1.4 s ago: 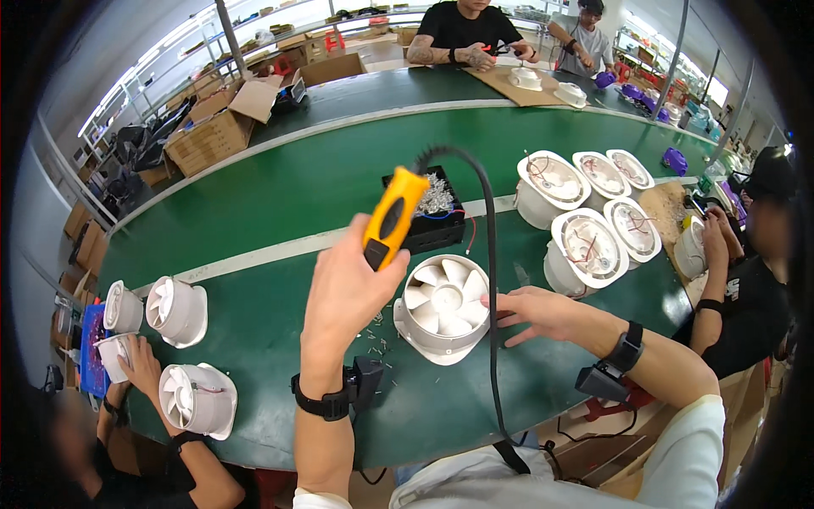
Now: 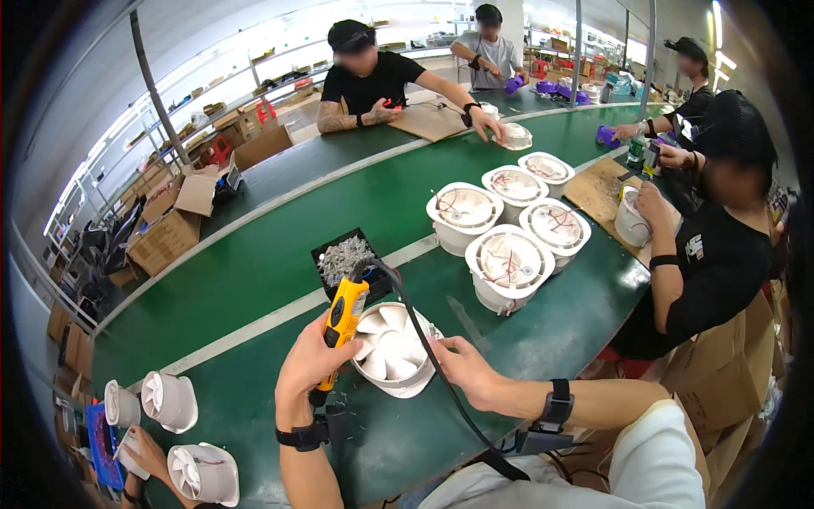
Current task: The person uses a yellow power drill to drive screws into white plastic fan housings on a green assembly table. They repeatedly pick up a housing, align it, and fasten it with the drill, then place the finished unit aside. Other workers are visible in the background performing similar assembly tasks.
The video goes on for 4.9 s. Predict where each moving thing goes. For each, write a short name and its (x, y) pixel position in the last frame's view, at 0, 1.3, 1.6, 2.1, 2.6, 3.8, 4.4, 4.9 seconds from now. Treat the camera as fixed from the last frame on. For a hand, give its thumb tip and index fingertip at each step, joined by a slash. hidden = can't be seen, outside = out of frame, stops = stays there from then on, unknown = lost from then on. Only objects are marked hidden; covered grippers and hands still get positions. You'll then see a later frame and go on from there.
yellow power drill: (341, 324) (174, 427) (174, 433) (175, 480) outside outside (203, 449) (255, 365)
white plastic fan housing: (396, 347) (422, 318) (455, 295) (480, 281) (487, 278) stops
white plastic fan housing: (169, 401) (169, 401) (169, 401) (169, 401) (169, 401) (260, 363) (368, 343) (399, 356)
left hand: (361, 345)/(352, 326) (198, 392)/(152, 344) (194, 400)/(150, 354) (214, 455)/(148, 397) outside outside (225, 468)/(202, 394) (241, 409)/(282, 323)
right hand: (424, 341)/(437, 343) (442, 368)/(411, 362) (468, 345)/(438, 335) (505, 333)/(480, 316) (261, 401)/(256, 387) (250, 383)/(242, 366) (387, 370)/(388, 356) (412, 342)/(386, 313)

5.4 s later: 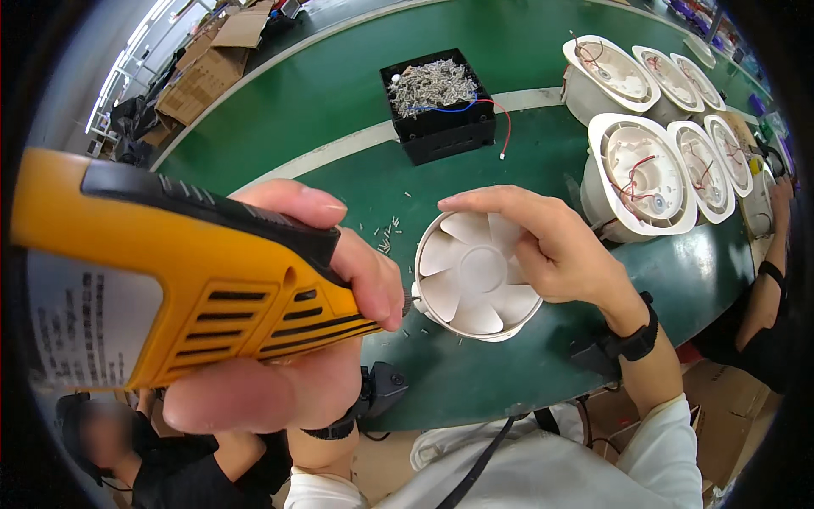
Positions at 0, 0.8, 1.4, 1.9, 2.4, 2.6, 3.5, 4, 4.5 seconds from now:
yellow power drill: (191, 280) (149, 266) (238, 434) (307, 426) (265, 473) (198, 397) (324, 485) (255, 478) (192, 468)
white plastic fan housing: (478, 272) (486, 275) (481, 270) (485, 268) (475, 272) (480, 253) (454, 269) (463, 261) (469, 262)
left hand: (146, 420)/(301, 186) (127, 375)/(262, 171) outside/(325, 301) outside/(352, 300) outside/(407, 293) (175, 506)/(254, 243) outside/(368, 315) unknown
right hand: (525, 242)/(465, 203) (476, 212)/(459, 206) (495, 198)/(488, 194) (499, 202)/(488, 195) (465, 204)/(469, 203) (495, 191)/(493, 190) (493, 213)/(474, 198) (498, 228)/(495, 204) (471, 380)/(474, 376)

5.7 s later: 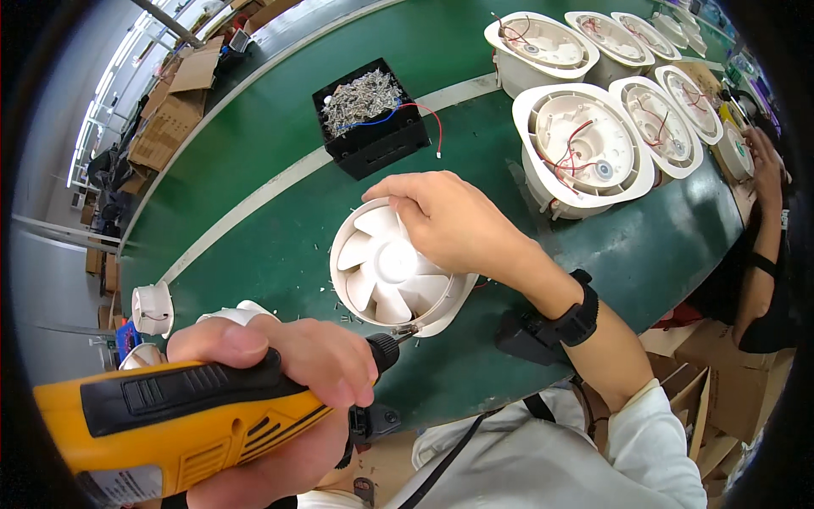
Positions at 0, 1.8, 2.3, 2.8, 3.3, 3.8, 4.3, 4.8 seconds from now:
yellow power drill: (197, 417) (206, 419) (164, 459) (200, 476) (234, 422) (226, 416) (132, 385) (108, 426)
white plastic fan housing: (401, 266) (425, 258) (425, 258) (425, 258) (427, 258) (424, 258) (416, 258) (417, 223)
left hand: outside/(228, 311) (147, 501)/(156, 339) unknown
right hand: (401, 199)/(381, 198) (469, 347)/(470, 318) (445, 365)/(452, 356) (448, 198)/(454, 165) (474, 232)/(495, 221) (465, 235)/(495, 220) (451, 230)/(485, 237) (440, 282)/(479, 189)

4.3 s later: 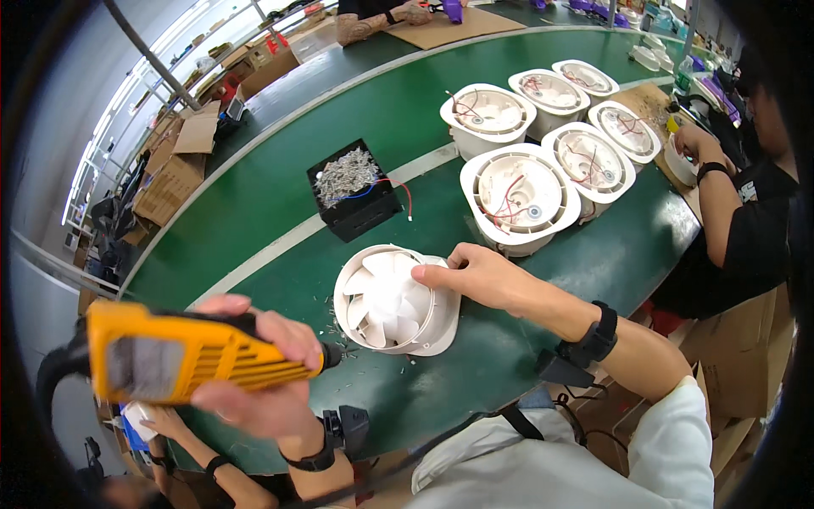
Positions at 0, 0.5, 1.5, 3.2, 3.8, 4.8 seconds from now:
yellow power drill: (203, 356) (155, 403) (191, 499) (232, 409) (235, 417) (221, 401)
white plastic fan housing: (396, 299) (394, 270) (427, 239) stops
white plastic fan housing: (246, 376) (246, 376) (246, 376) (453, 355) (451, 357) (449, 348)
left hand: (193, 400)/(233, 286) (140, 453)/(145, 333) outside/(179, 451) (244, 476)/(296, 347) (261, 481)/(304, 350) (211, 459)/(251, 336)
right hand: (419, 274)/(450, 280) (413, 312)/(435, 242) (283, 361)/(288, 343) (485, 313)/(458, 297) (482, 313)/(456, 297) (489, 319)/(483, 290)

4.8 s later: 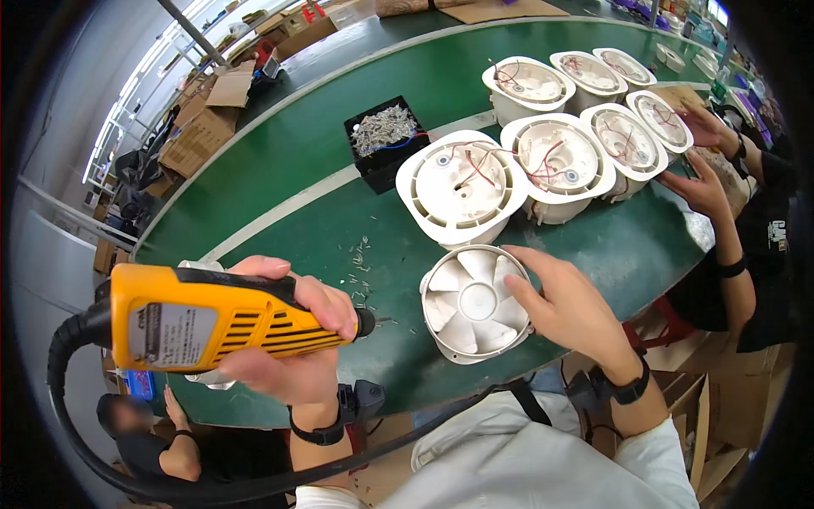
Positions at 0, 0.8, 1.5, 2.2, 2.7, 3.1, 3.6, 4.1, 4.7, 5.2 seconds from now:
yellow power drill: (229, 318) (275, 385) (292, 371) (235, 351) (282, 435) (308, 437) (308, 425) (325, 417) (310, 402) (241, 401)
white plastic fan housing: (477, 303) (475, 302) (478, 300) (469, 301) (458, 307) stops
left hand: (204, 383)/(275, 255) (278, 469)/(348, 311) (305, 456)/(373, 307) (217, 431)/(271, 282) outside/(329, 378) outside/(343, 388) outside/(362, 366) (347, 506)/(378, 366) (332, 480)/(369, 360) (230, 483)/(281, 330)
right hand: (520, 277)/(515, 249) (518, 281)/(510, 263) (502, 251)/(498, 255) (502, 263)/(497, 255) (499, 267)/(491, 256) (497, 274)/(490, 273) (494, 274)/(485, 264) (494, 275)/(493, 282) (493, 276)/(491, 279) (483, 269)/(490, 254)

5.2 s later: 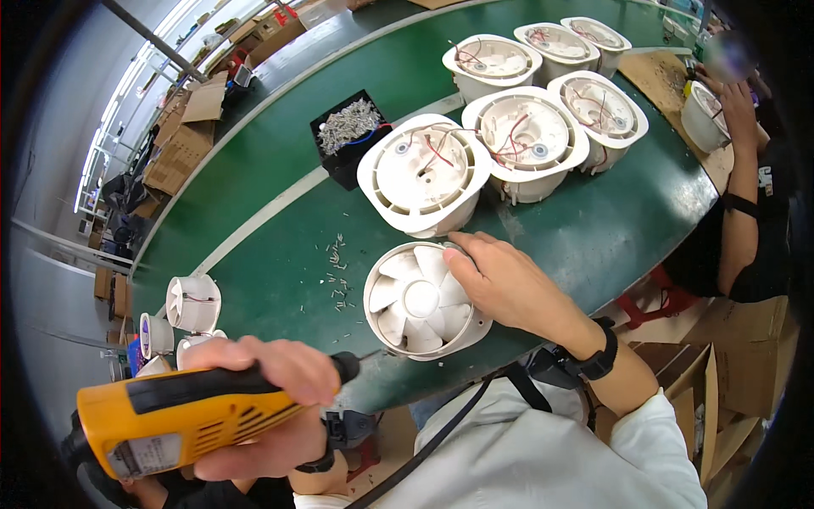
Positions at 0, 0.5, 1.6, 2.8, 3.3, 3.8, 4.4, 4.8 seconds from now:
yellow power drill: (203, 410) (257, 450) (297, 426) (213, 425) (221, 440) (216, 428) stops
white plastic fan housing: (425, 300) (429, 301) (431, 302) (428, 294) (390, 308) (241, 268) (237, 263) (276, 230)
left hand: (202, 485)/(234, 342) outside/(296, 403) outside/(349, 370) (215, 481)/(227, 377) (222, 478)/(226, 397) (222, 455)/(223, 386) stops
right hand: (452, 258)/(462, 241) (466, 294)/(497, 255) (472, 290)/(505, 299) (457, 276)/(497, 234) (408, 313)/(438, 253) (280, 293)/(228, 261) (282, 283)/(224, 261) (272, 221)/(314, 158)

